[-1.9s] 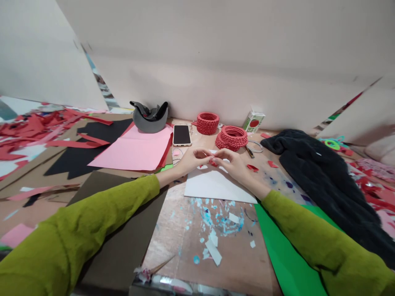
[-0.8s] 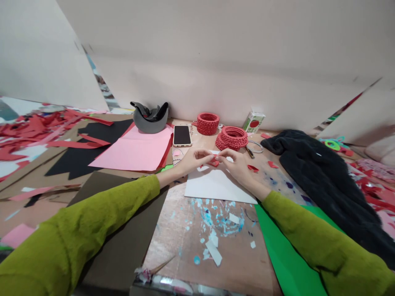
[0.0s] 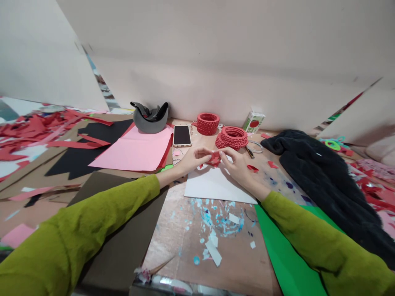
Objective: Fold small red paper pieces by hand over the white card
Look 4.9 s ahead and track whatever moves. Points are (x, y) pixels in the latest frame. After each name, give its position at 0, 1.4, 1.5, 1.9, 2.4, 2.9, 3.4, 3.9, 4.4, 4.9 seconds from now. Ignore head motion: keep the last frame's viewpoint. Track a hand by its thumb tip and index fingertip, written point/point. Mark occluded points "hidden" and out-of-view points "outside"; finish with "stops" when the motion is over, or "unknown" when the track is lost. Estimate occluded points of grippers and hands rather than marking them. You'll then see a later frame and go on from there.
left hand: (214, 157)/(214, 155) (213, 158)/(213, 159) (213, 158)/(214, 159) (213, 158)/(213, 161) (212, 156)/(212, 156) (212, 156)/(212, 156) (214, 161)/(213, 162) (215, 162)/(216, 165) (215, 161)/(216, 164) (212, 158)/(213, 155)
right hand: (221, 153)/(217, 155) (216, 158)/(216, 161) stops

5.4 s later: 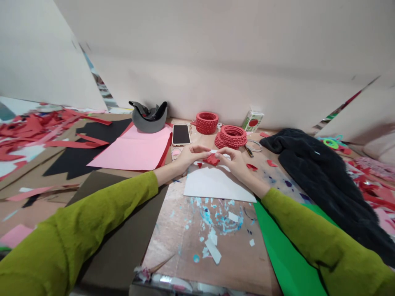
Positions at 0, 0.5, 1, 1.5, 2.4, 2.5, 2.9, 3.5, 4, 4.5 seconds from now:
right hand: (217, 155)/(216, 158) (215, 156)/(215, 159) (219, 157)/(216, 158) (217, 158)/(214, 160) (213, 157)/(217, 165) (214, 158)/(216, 165) (211, 161)/(213, 164) (217, 153)/(216, 157) stops

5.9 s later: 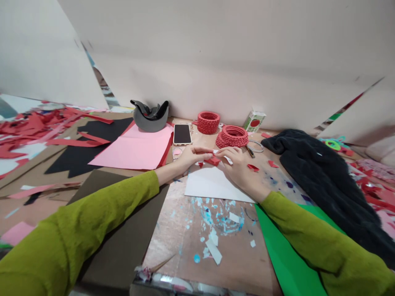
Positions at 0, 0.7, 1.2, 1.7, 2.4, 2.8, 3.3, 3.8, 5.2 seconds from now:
small red paper piece: (214, 156) (213, 161) (215, 155) (214, 158) (202, 154) (201, 154) hidden hidden hidden
left hand: (212, 157)/(214, 153) (213, 161)/(212, 156) (212, 156)/(213, 155) (212, 155)/(213, 155) (206, 146)/(205, 146) (201, 144)/(204, 141) (214, 154)/(215, 150) (216, 157)/(216, 153) (215, 157)/(217, 157)

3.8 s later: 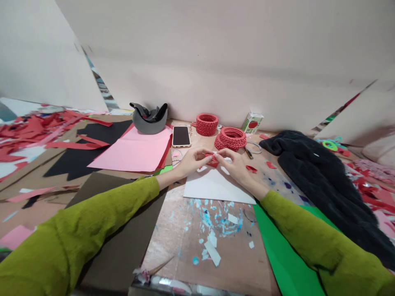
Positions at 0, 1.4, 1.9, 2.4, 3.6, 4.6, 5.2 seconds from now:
right hand: (217, 156)/(216, 156) (215, 157)/(215, 160) (217, 157)/(216, 159) (213, 160)/(215, 159) (217, 157)/(216, 159) (214, 161)/(209, 151) (219, 157)/(213, 154)

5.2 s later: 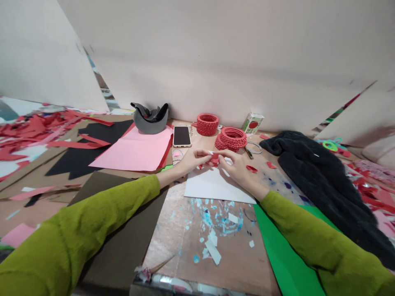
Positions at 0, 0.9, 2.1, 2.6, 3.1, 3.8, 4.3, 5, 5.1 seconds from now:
right hand: (219, 157)/(214, 154) (216, 160)/(214, 162) (217, 159)/(214, 159) (215, 159)/(215, 165) (217, 158)/(218, 161) stops

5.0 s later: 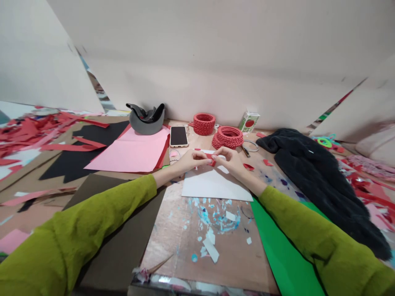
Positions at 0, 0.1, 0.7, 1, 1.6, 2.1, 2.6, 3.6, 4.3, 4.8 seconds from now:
left hand: (212, 162)/(212, 164) (212, 162)/(212, 165) (212, 162)/(211, 166) (211, 160)/(210, 165) (209, 156)/(209, 153) (208, 155)/(207, 155) (208, 156)/(207, 156) (209, 159)/(210, 154) (211, 161)/(213, 157) (211, 163)/(212, 160)

